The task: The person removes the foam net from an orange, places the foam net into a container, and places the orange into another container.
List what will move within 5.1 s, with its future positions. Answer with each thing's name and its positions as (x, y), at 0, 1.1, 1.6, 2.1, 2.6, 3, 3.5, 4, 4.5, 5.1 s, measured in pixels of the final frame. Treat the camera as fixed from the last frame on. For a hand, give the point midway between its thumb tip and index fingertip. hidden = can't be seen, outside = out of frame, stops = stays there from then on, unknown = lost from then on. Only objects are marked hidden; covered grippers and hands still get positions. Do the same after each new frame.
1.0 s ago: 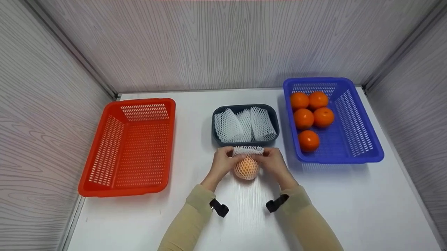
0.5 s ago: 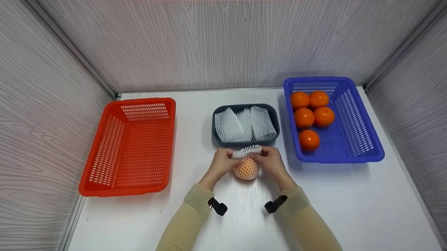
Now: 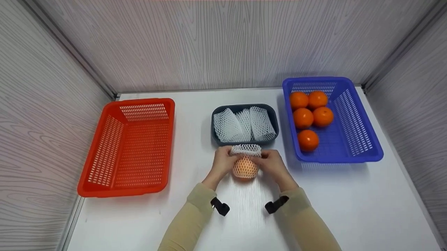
orange: (245, 167) (248, 167) (250, 165) (251, 167) (253, 166) stops
white foam net sleeve: (245, 157) (244, 151) (242, 152) (236, 148) (230, 143) (228, 132) (236, 123) stops
left hand: (238, 151) (237, 149) (234, 149) (228, 145) (222, 138) (220, 130) (223, 117) (230, 124) stops

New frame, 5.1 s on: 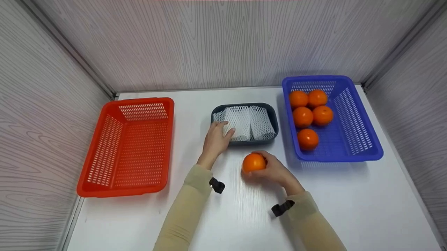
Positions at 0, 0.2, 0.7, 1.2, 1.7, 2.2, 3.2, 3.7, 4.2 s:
orange: (254, 164) (256, 162) (274, 149) (303, 129) (317, 120) (328, 115) (335, 121) (332, 128) (329, 136)
left hand: (228, 122) (228, 123) (236, 126) (254, 133) (274, 141) (289, 145) (295, 147) stops
right hand: (247, 159) (250, 157) (267, 143) (297, 120) (312, 110) (324, 104) (329, 109) unknown

